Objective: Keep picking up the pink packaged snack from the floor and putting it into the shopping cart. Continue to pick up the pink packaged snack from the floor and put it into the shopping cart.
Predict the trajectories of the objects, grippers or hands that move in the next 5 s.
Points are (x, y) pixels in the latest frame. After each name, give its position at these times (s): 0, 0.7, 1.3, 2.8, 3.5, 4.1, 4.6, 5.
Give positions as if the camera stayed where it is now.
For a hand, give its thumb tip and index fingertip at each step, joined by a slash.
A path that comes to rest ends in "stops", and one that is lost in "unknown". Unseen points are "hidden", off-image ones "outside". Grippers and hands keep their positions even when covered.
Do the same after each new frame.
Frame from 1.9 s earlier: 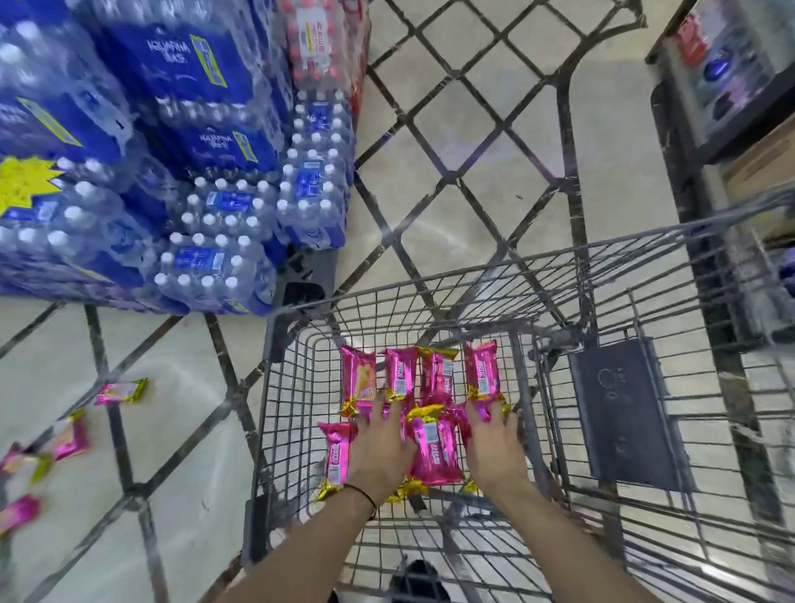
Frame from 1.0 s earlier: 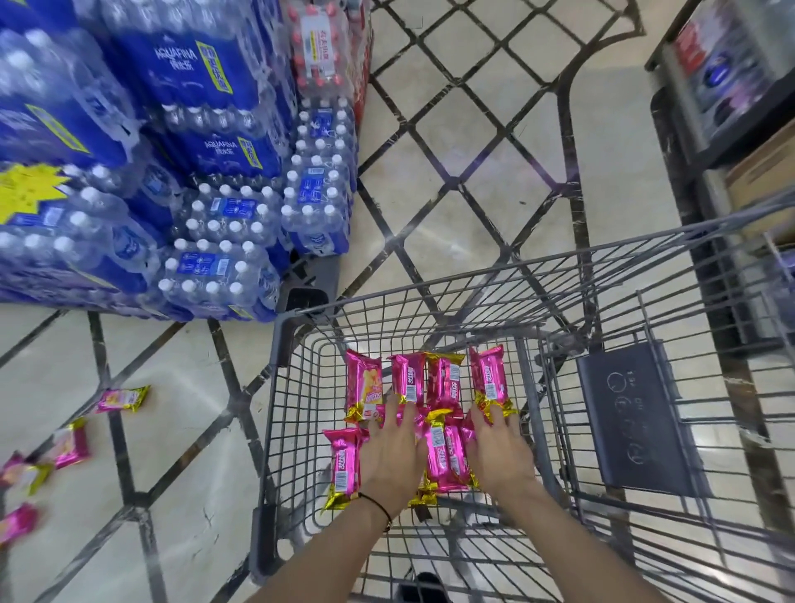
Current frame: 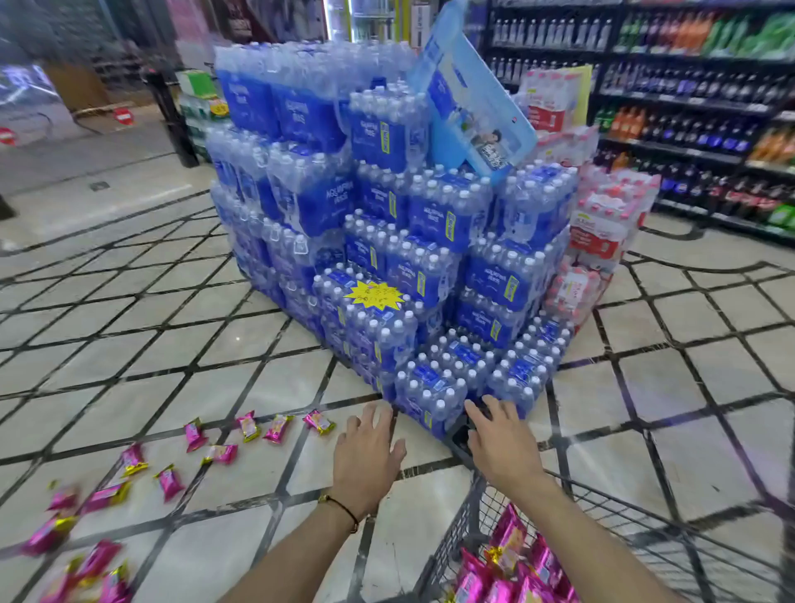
pink and gold snack pack: (277, 429) (277, 429) (277, 429) (277, 429) (277, 429) (280, 425) (277, 421) (258, 393)
pink and gold snack pack: (318, 423) (318, 423) (318, 423) (318, 423) (318, 423) (315, 416) (315, 412) (297, 388)
left hand: (395, 439)/(382, 412) (164, 440)/(155, 426) (124, 409)/(122, 396) (208, 326)/(209, 320) (265, 402)/(263, 396) (280, 424)/(278, 411) (276, 423)/(276, 411) (257, 393)/(256, 382)
right hand: (471, 436)/(466, 408) (255, 422)/(251, 397) (191, 398)/(197, 380) (247, 330)/(249, 321) (291, 403)/(288, 394) (308, 422)/(298, 413) (312, 417)/(300, 406) (292, 389)/(288, 376)

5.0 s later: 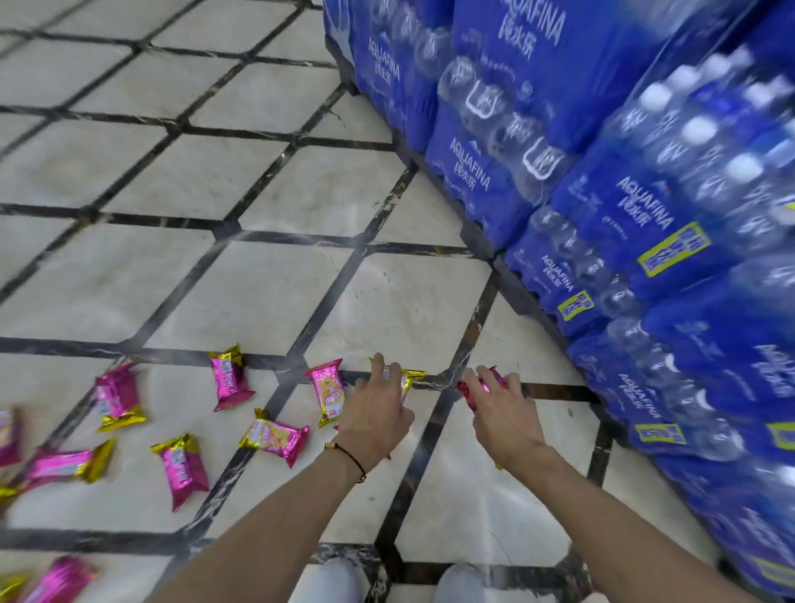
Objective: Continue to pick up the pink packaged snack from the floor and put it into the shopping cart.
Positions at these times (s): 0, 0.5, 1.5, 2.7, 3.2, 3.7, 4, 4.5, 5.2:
pink and gold snack pack: (479, 394) (675, 334) hidden hidden hidden hidden hidden hidden hidden
left hand: (400, 406)/(393, 367) (547, 338)/(498, 239) unknown
right hand: (485, 417)/(475, 372) (700, 360)/(697, 281) unknown

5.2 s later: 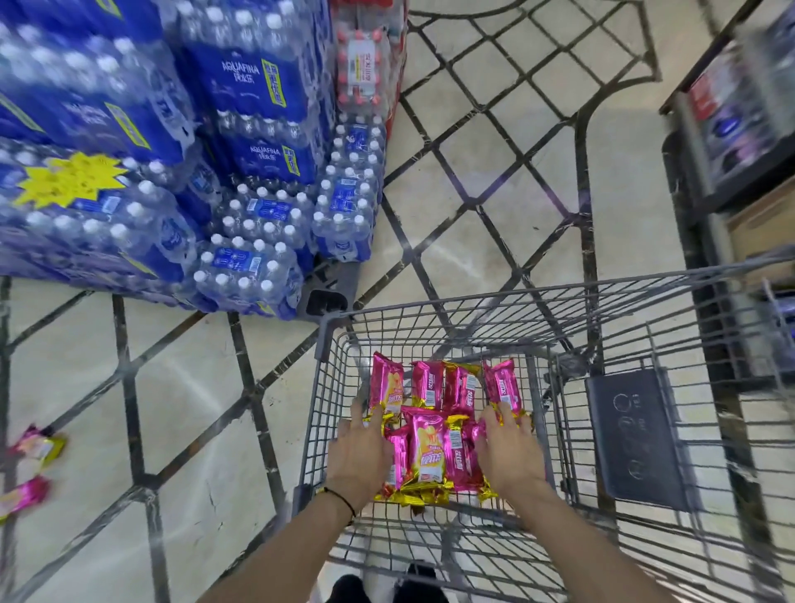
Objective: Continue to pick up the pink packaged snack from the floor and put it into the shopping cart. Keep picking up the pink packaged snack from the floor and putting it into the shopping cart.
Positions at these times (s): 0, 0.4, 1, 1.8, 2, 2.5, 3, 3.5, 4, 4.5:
pink and gold snack pack: (373, 448) (342, 488) hidden hidden hidden hidden hidden hidden hidden hidden
pink and gold snack pack: (492, 445) (491, 505) hidden hidden hidden hidden hidden hidden hidden hidden
left hand: (381, 437)/(376, 400) (344, 399)/(339, 364) outside unknown
right hand: (480, 436)/(487, 408) (454, 396)/(461, 362) (123, 392)/(119, 342) outside outside outside outside outside outside outside

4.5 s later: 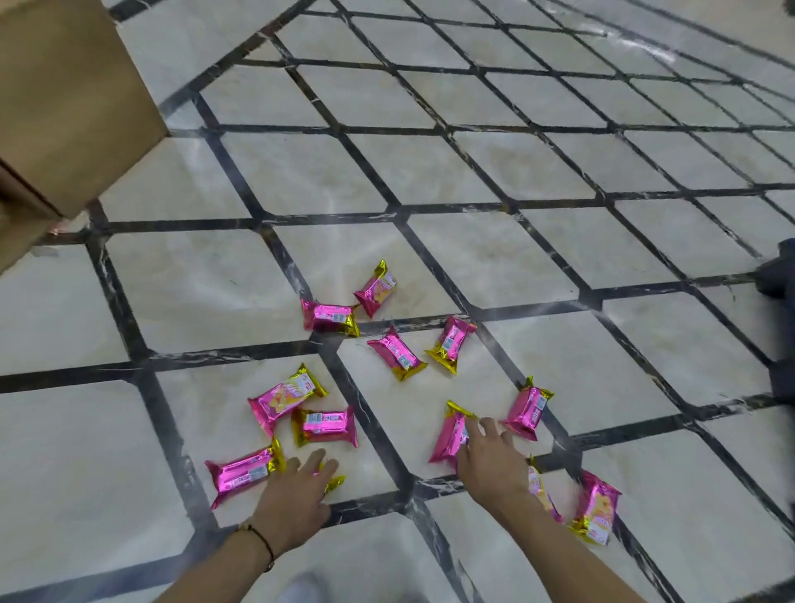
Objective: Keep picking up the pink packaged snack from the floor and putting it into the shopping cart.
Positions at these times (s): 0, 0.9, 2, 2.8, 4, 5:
pink and gold snack pack: (325, 487) (320, 472) outside hidden hidden hidden
right hand: (468, 448)/(469, 421) (445, 449)/(451, 415) unknown

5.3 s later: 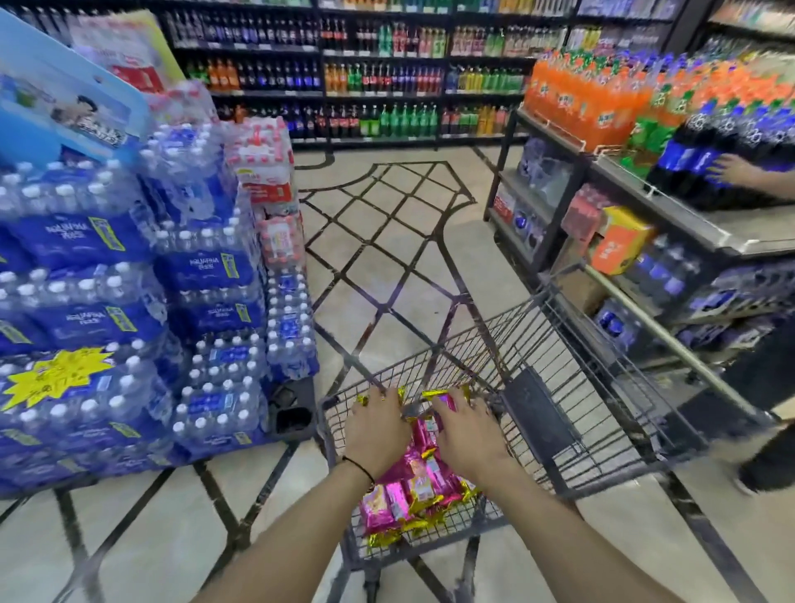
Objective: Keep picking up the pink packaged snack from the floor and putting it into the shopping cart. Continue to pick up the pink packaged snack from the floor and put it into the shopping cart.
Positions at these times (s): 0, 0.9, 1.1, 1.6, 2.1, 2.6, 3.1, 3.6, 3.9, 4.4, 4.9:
pink and gold snack pack: (386, 435) (396, 474) (394, 475) (397, 468) (398, 470) hidden hidden hidden hidden hidden hidden
pink and gold snack pack: (446, 416) (435, 456) (436, 456) (440, 447) (443, 451) hidden hidden hidden hidden hidden hidden
left hand: (404, 423)/(393, 402) (401, 469)/(389, 447) (401, 471)/(388, 452) (405, 458)/(388, 440) (356, 398)/(340, 382) (162, 444)/(130, 431) outside unknown
right hand: (444, 432)/(437, 397) (446, 469)/(427, 438) (441, 472)/(426, 440) (434, 451)/(427, 424) (400, 383)/(397, 360) (218, 389)/(208, 367) outside unknown

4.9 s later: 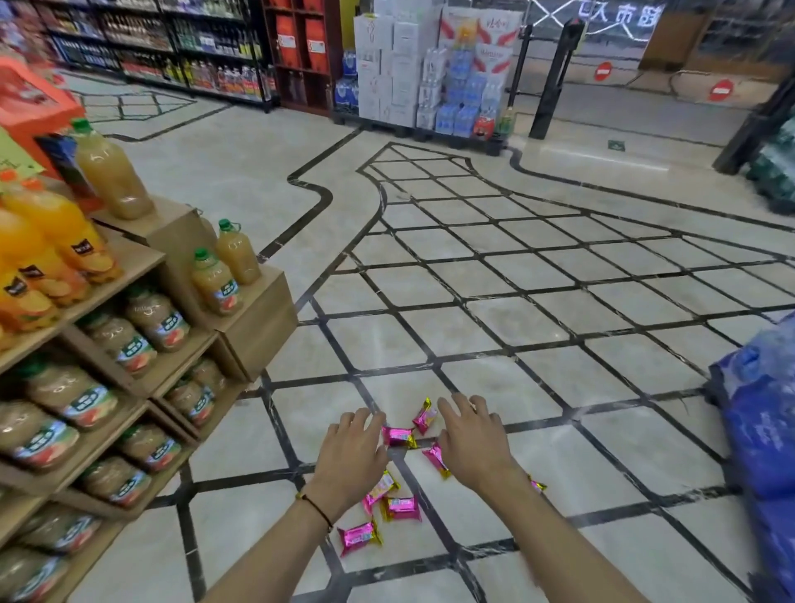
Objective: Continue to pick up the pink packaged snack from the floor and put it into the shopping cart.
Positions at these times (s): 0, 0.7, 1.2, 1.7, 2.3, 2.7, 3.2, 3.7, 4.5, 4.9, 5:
pink and gold snack pack: (359, 536) (359, 536) (359, 536) (364, 535) (358, 505) (360, 451) (389, 355) (442, 310) outside hidden hidden
pink and gold snack pack: (400, 509) (400, 509) (400, 509) (394, 508) (404, 492) (415, 439) (452, 351) (510, 328) outside hidden hidden
left hand: (383, 444)/(382, 412) (357, 435)/(360, 415) (362, 506)/(364, 482) (359, 542)/(370, 514) (360, 507)/(366, 482) (368, 454)/(364, 429) (402, 351)/(391, 327) (462, 305)/(451, 274) outside unknown
right hand: (447, 428)/(444, 400) (401, 422)/(399, 404) (391, 491)/(390, 473) (396, 512)/(393, 493) (411, 506)/(406, 480) (418, 450)/(413, 422) (448, 350)/(456, 322) (503, 323)/(525, 292) outside unknown

